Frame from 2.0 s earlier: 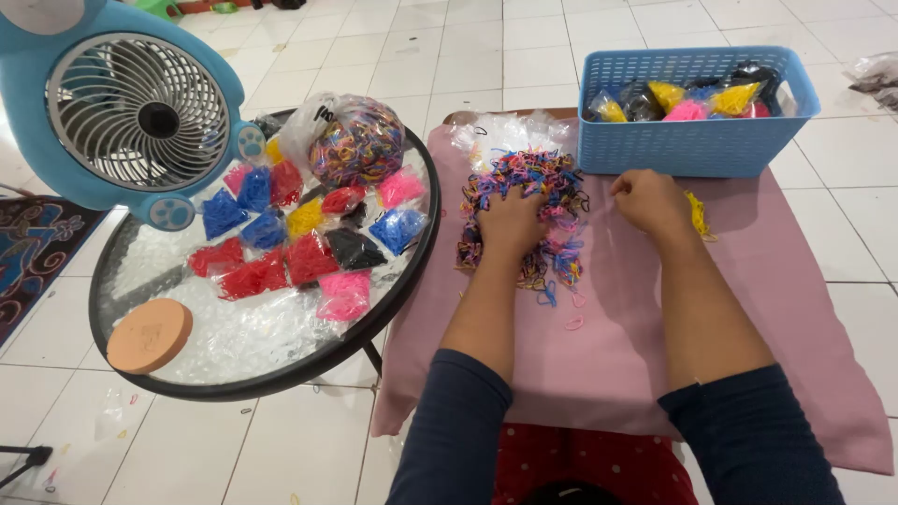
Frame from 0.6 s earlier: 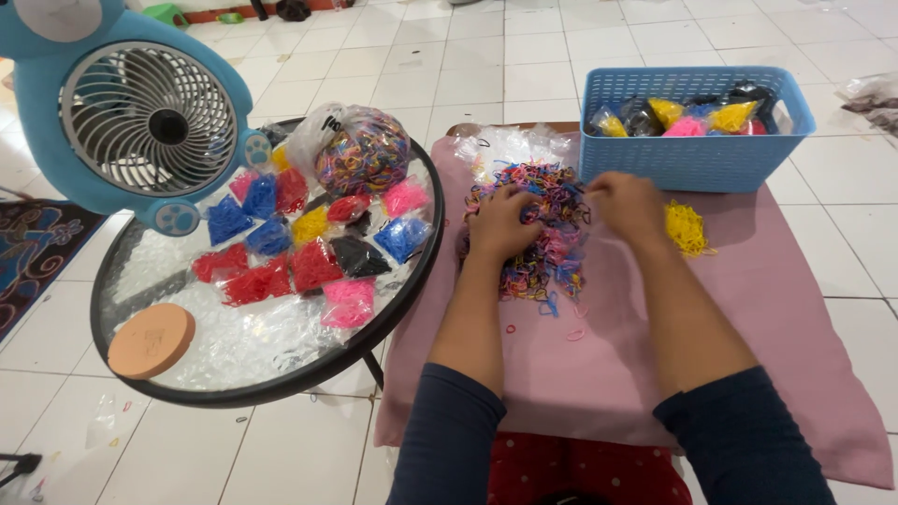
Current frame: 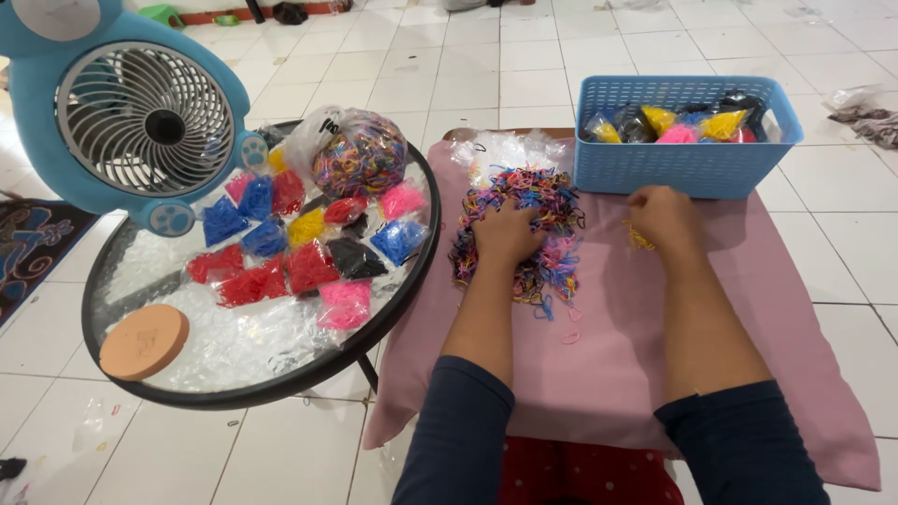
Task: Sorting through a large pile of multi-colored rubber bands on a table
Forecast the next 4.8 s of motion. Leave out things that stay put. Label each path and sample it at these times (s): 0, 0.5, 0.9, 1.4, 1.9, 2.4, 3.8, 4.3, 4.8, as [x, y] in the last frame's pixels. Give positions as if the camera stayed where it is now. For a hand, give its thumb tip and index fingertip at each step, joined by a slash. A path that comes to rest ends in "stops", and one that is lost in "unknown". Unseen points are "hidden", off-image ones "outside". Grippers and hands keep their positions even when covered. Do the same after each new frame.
left hand: [544, 232]/[537, 214] [530, 223]/[531, 206] [530, 219]/[530, 207] [530, 216]/[527, 208] [532, 218]/[527, 212] [578, 244]/[561, 209] [520, 174]/[526, 167] [494, 171]/[508, 177] [547, 222]/[507, 192]
right hand: [637, 208]/[627, 205] [551, 214]/[544, 198] [539, 209]/[538, 202] [535, 213]/[530, 201] [567, 202]/[564, 194] [633, 196]/[628, 191] [498, 249]/[500, 226] [501, 248]/[495, 230] [543, 234]/[549, 210]

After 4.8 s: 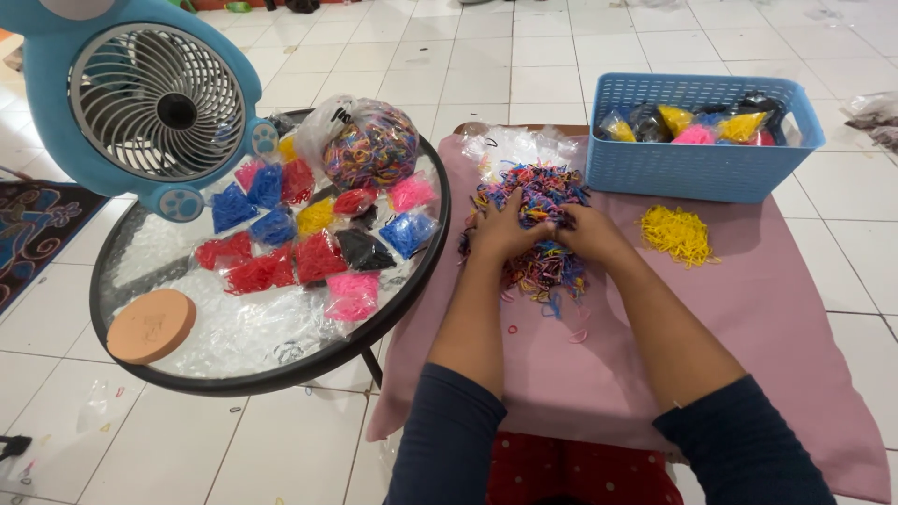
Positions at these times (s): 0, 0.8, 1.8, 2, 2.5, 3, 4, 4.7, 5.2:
left hand: [558, 219]/[518, 188] [535, 222]/[531, 198] [534, 224]/[533, 200] [536, 227]/[534, 201] [534, 228]/[535, 204] [531, 220]/[529, 198] [528, 221]/[531, 198] [528, 221]/[538, 198] [555, 230]/[551, 195]
right hand: [552, 231]/[559, 208] [556, 215]/[551, 204] [554, 208]/[553, 200] [560, 210]/[554, 202] [641, 215]/[630, 208] [572, 231]/[559, 230] [561, 205]/[561, 198] [546, 203]/[545, 199] [669, 220]/[661, 209]

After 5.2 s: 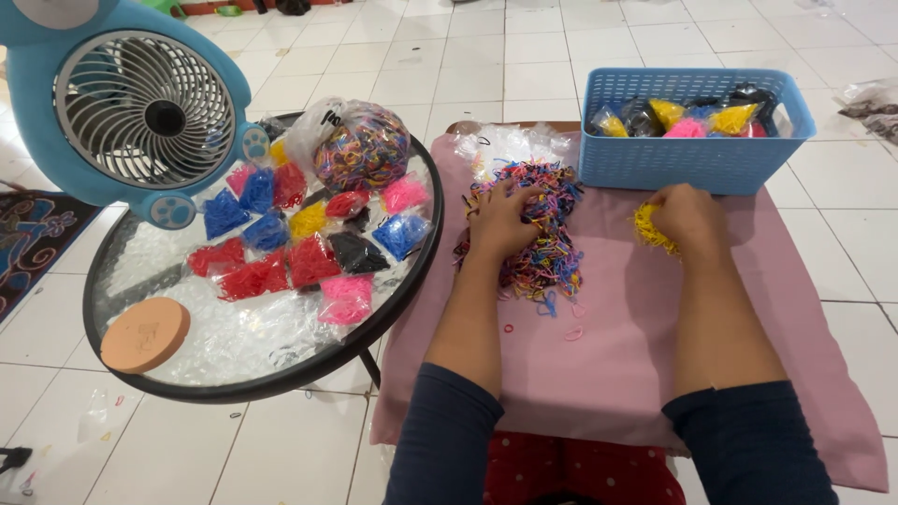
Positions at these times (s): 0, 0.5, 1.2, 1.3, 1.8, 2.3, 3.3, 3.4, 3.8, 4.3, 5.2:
left hand: [545, 228]/[541, 193] [556, 260]/[541, 205] [522, 221]/[520, 198] stops
right hand: [659, 215]/[650, 205] [615, 217]/[606, 210] [545, 213]/[541, 198] [530, 217]/[527, 196] [548, 195]/[547, 188] [662, 204]/[661, 197] [559, 201]/[559, 189] [567, 198]/[568, 186] [667, 199]/[663, 195] [543, 204]/[540, 197] [600, 207]/[599, 201]

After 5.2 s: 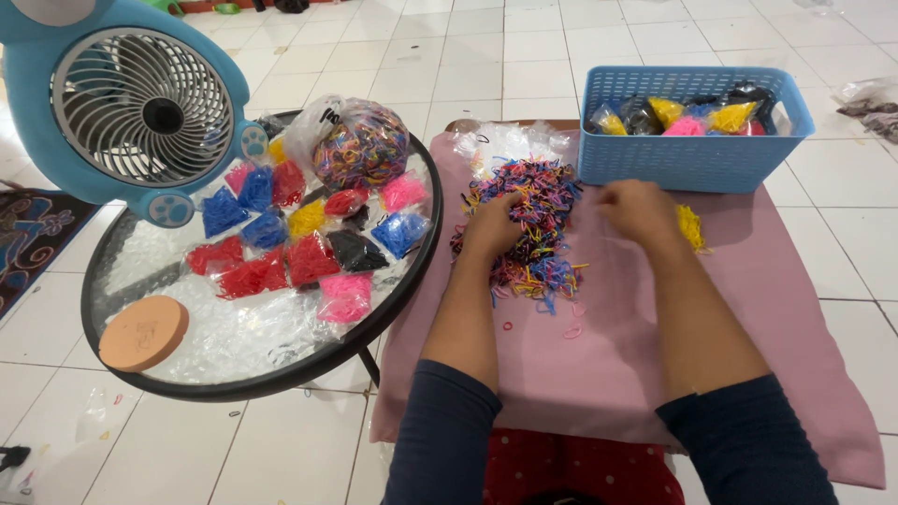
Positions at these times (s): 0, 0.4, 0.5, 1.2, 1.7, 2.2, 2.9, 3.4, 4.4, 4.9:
left hand: [526, 223]/[524, 204] [527, 222]/[522, 201] [525, 224]/[521, 199] [541, 215]/[537, 186] [544, 211]/[535, 187] [557, 264]/[551, 215] [518, 230]/[525, 207] [519, 220]/[518, 199] [534, 223]/[527, 197] [552, 227]/[541, 194]
right hand: [598, 208]/[598, 202] [530, 240]/[535, 232] [533, 230]/[534, 227] [638, 209]/[635, 200] [585, 273]/[575, 267] [643, 223]/[645, 222] [550, 294]/[542, 285] [563, 228]/[560, 221] [563, 214]/[560, 208] [625, 214]/[620, 206]

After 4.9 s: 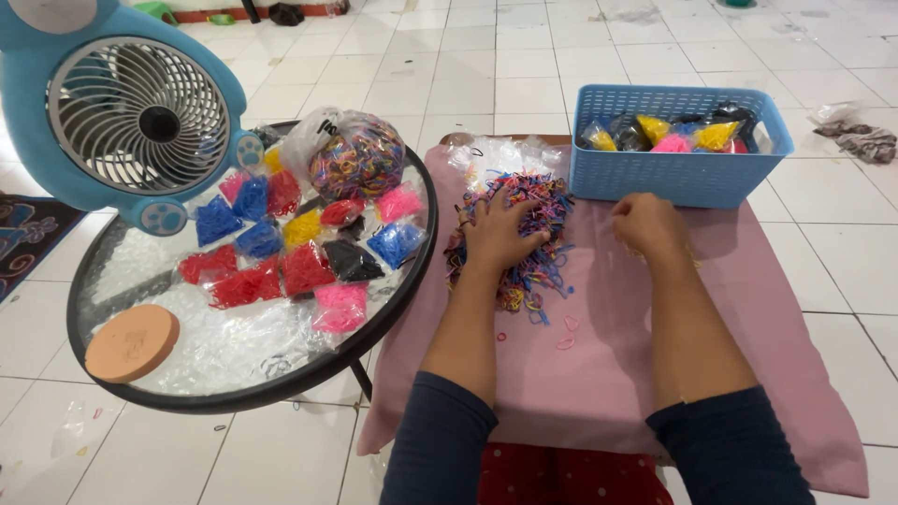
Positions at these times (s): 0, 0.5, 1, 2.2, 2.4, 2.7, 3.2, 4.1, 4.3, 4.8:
left hand: [548, 237]/[537, 204] [530, 241]/[532, 218] [527, 236]/[526, 211] [534, 206]/[539, 175] [532, 194]/[533, 161] [512, 184]/[516, 174] [491, 167]/[510, 158] [532, 214]/[512, 197] [531, 208]/[512, 184] [513, 221]/[511, 194]
right hand: [618, 224]/[613, 217] [636, 216]/[630, 210] [627, 230]/[627, 227] [626, 219]/[620, 222] [595, 227]/[592, 226] [546, 242]/[541, 238] [475, 288]/[471, 259] [521, 237]/[517, 200] [511, 228]/[510, 192] [529, 229]/[520, 206]

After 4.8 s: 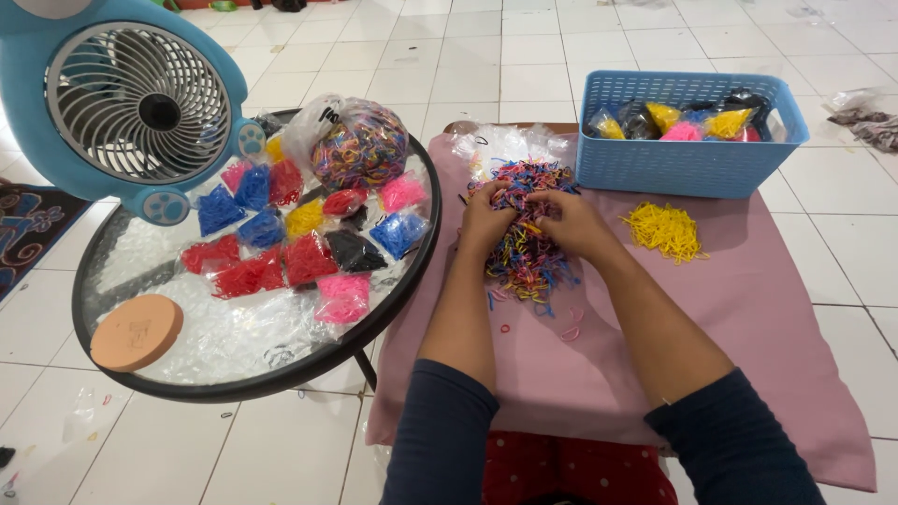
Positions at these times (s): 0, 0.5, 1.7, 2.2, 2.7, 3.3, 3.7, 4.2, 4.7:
left hand: [516, 214]/[515, 186] [519, 213]/[518, 191] [531, 219]/[533, 190] [556, 252]/[538, 197] [516, 225]/[525, 201] [524, 220]/[526, 191] stops
right hand: [533, 222]/[524, 199] [520, 210]/[513, 198] [654, 209]/[657, 215] [611, 216]/[606, 211] [585, 209]/[580, 201] [550, 228]/[550, 216] [544, 220]/[543, 212] [620, 220]/[625, 218] [638, 221]/[633, 218]

